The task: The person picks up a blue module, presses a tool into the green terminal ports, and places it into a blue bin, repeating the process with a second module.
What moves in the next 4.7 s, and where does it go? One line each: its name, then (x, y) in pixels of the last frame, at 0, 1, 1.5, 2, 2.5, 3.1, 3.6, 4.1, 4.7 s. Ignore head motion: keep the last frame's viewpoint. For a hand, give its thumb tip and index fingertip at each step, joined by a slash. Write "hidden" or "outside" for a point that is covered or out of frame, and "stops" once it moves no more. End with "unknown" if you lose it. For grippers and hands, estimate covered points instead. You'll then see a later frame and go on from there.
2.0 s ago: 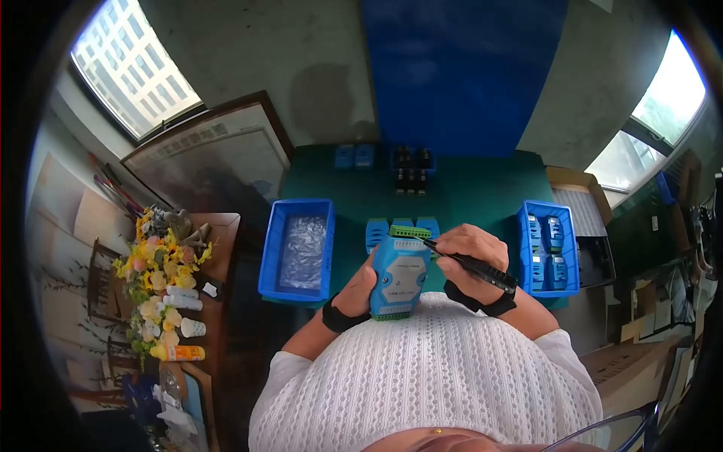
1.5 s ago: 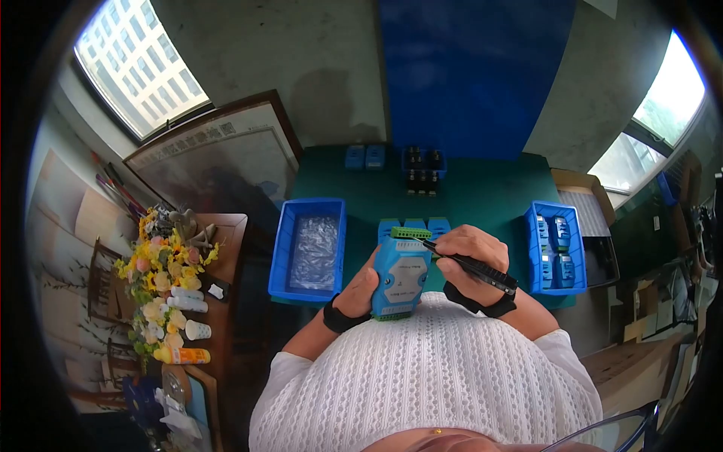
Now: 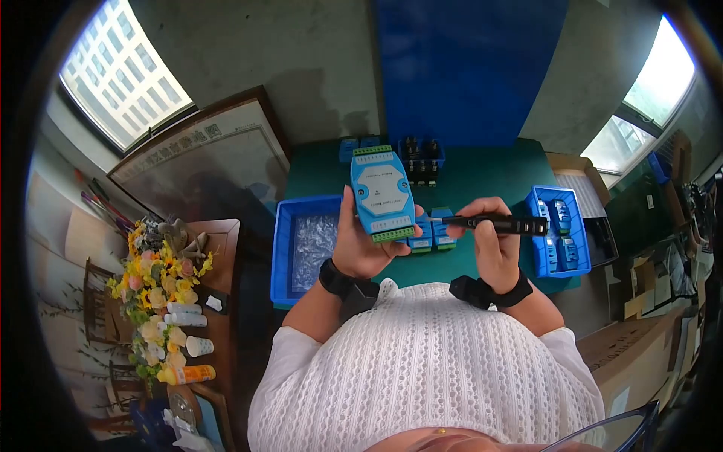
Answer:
black pen-shaped tester screwdriver: (495, 224) (482, 266) (476, 274) (472, 270) (470, 272) (469, 271) (466, 276) stops
left hand: (341, 187)/(402, 187) (331, 203)/(403, 195) (331, 202)/(400, 192) (331, 202)/(399, 192) (329, 210)/(398, 193) (330, 207)/(398, 192) (335, 206)/(400, 193) (338, 204)/(403, 194) (341, 207)/(402, 191)
right hand: (481, 223)/(466, 212) (451, 280)/(447, 255) (438, 285)/(440, 263) (430, 284)/(438, 257) (419, 283)/(445, 256) (422, 281)/(438, 257) (426, 275)/(432, 260) stops

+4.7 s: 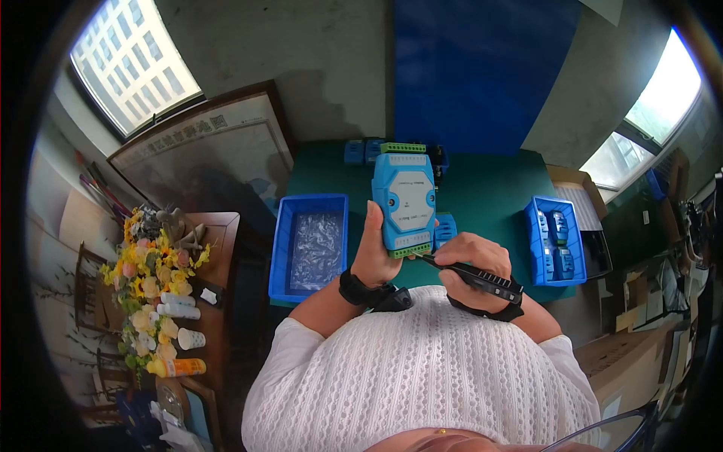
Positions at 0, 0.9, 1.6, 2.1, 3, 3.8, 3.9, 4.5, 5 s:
black pen-shaped tester screwdriver: (474, 276) (473, 279) (498, 249) (493, 249) (483, 253) (478, 258) (481, 262) (475, 260) (477, 267)
right hand: (438, 272)/(443, 259) (434, 277)/(437, 263) (476, 253)/(469, 234) (464, 247)/(463, 229) (451, 253)/(453, 233) (444, 260)/(448, 239) (446, 262)/(450, 241) (441, 261)/(443, 241) (444, 270)/(445, 248)

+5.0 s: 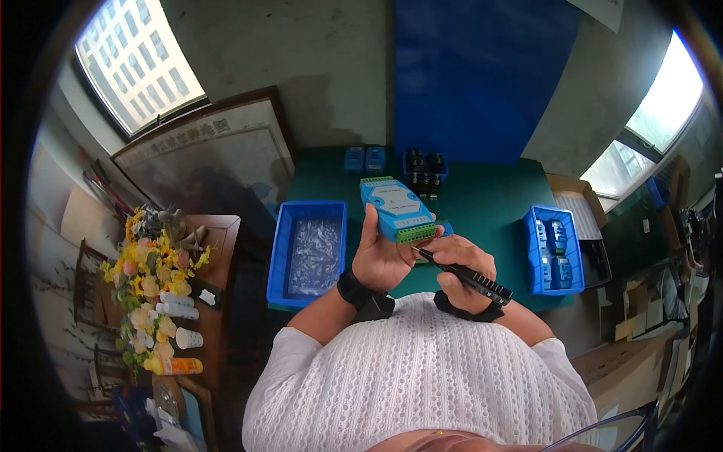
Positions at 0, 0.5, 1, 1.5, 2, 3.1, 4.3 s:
blue module with green terminals: (398, 209) (414, 218) (483, 225) (521, 254) (536, 233) (566, 220) (565, 228)
black pen-shaped tester screwdriver: (467, 276) (526, 268) (568, 257) (523, 258) (540, 249) (571, 229) (594, 224)
left hand: (363, 207)/(412, 199) (362, 218)/(430, 211) (479, 258)/(463, 211) (505, 272)/(518, 237) (512, 252)/(521, 208) (432, 260)/(419, 233) (399, 262)/(380, 241)
right hand: (433, 278)/(435, 256) (527, 273)/(497, 263) (557, 243)/(556, 234) (516, 275)/(522, 254) (528, 260)/(541, 240) (559, 235)/(571, 226) (597, 216)/(604, 210)

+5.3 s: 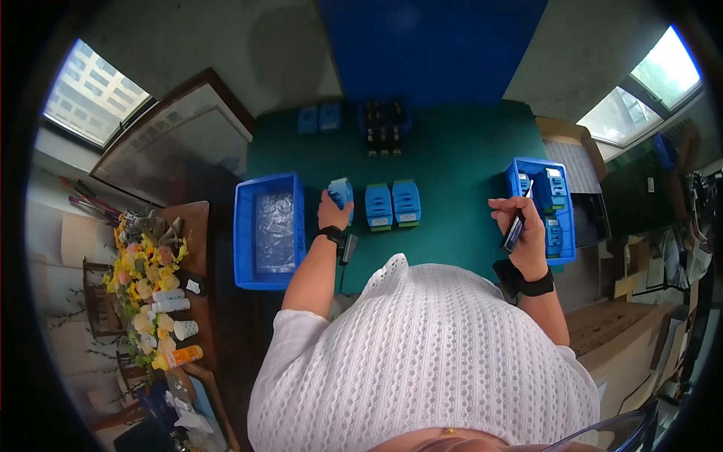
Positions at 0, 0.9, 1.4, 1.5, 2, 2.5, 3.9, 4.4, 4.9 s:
black pen-shaped tester screwdriver: (516, 225) (575, 221) (568, 230) (570, 231) (560, 236) (563, 240) (553, 258) (547, 259) (547, 264)
blue module with green terminals: (340, 193) (405, 235) (427, 269) (432, 274) stops
left hand: (352, 203)/(326, 186) (348, 218)/(426, 210) (388, 294)/(419, 238) (392, 305)/(428, 248) (396, 313)/(433, 257) (393, 303)/(430, 257) (404, 314)/(436, 264) stops
right hand: (499, 215)/(505, 204) (594, 233)/(546, 200) (572, 244)/(534, 220) (573, 248)/(535, 223) (551, 252)/(521, 236) (547, 261)/(522, 240) (523, 280)/(509, 253) (519, 282)/(503, 256) (514, 294)/(500, 263)

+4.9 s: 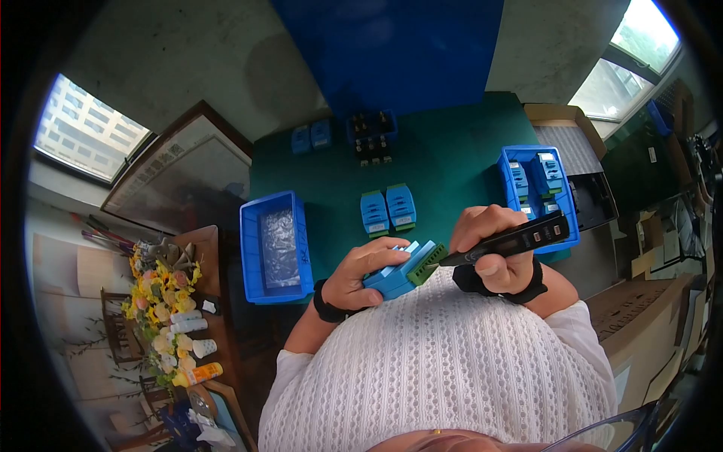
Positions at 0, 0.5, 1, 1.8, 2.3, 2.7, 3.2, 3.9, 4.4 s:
black pen-shaped tester screwdriver: (507, 242) (501, 243) (501, 248) (499, 182) (489, 210) (483, 213) (479, 219) (475, 223) (475, 228)
blue module with green terminals: (404, 271) (404, 270) (404, 270) (384, 229) (387, 233) (390, 234) stops
left hand: (380, 304)/(408, 256) (380, 303)/(408, 255) (379, 303)/(408, 255) (328, 216)/(401, 213) (341, 238)/(393, 209) (348, 244)/(390, 209) (353, 252)/(390, 209) (357, 251)/(389, 207) (360, 253)/(387, 207)
right hand: (469, 275)/(460, 247) (462, 277)/(455, 249) (466, 279)/(456, 252) (477, 177)/(468, 166) (463, 220)/(456, 193) (448, 217)/(448, 195) (440, 224)/(443, 204) (435, 228)/(439, 208) (433, 238)/(437, 213)

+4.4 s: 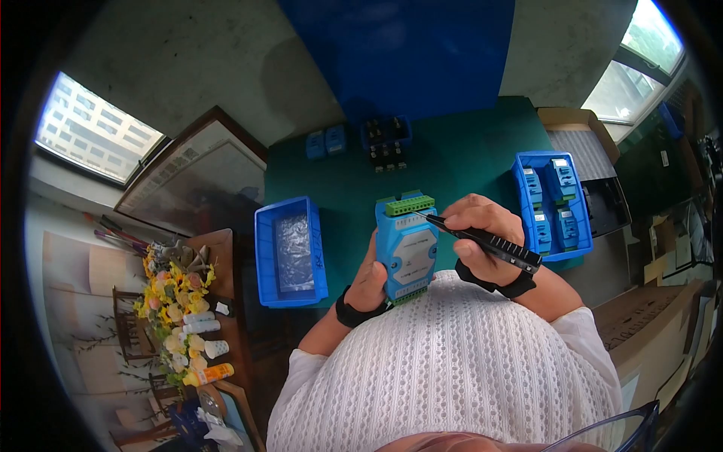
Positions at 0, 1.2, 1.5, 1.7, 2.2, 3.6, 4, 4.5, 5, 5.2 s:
black pen-shaped tester screwdriver: (487, 241) (499, 220) (489, 217) (478, 241) (472, 250) (464, 264) (462, 263) (458, 265) stops
blue module with green terminals: (407, 249) (398, 236) (370, 207) (366, 206) (372, 211) (375, 212) (377, 213) stops
left hand: (374, 263)/(401, 216) (350, 234)/(406, 210) (326, 206)/(386, 192) (315, 212)/(379, 190) (315, 220)/(382, 193) (324, 221)/(391, 197) (327, 222)/(390, 198) (337, 221)/(382, 193) (343, 222)/(377, 193) (343, 223)/(377, 193)
right hand: (445, 251)/(450, 225) (476, 230)/(465, 206) (475, 217)/(462, 210) (456, 250)/(447, 237) (443, 263)/(441, 246) (427, 276)/(430, 255) (425, 277)/(427, 257) (421, 279)/(424, 260) (421, 284)/(422, 263) (421, 287)/(422, 266)

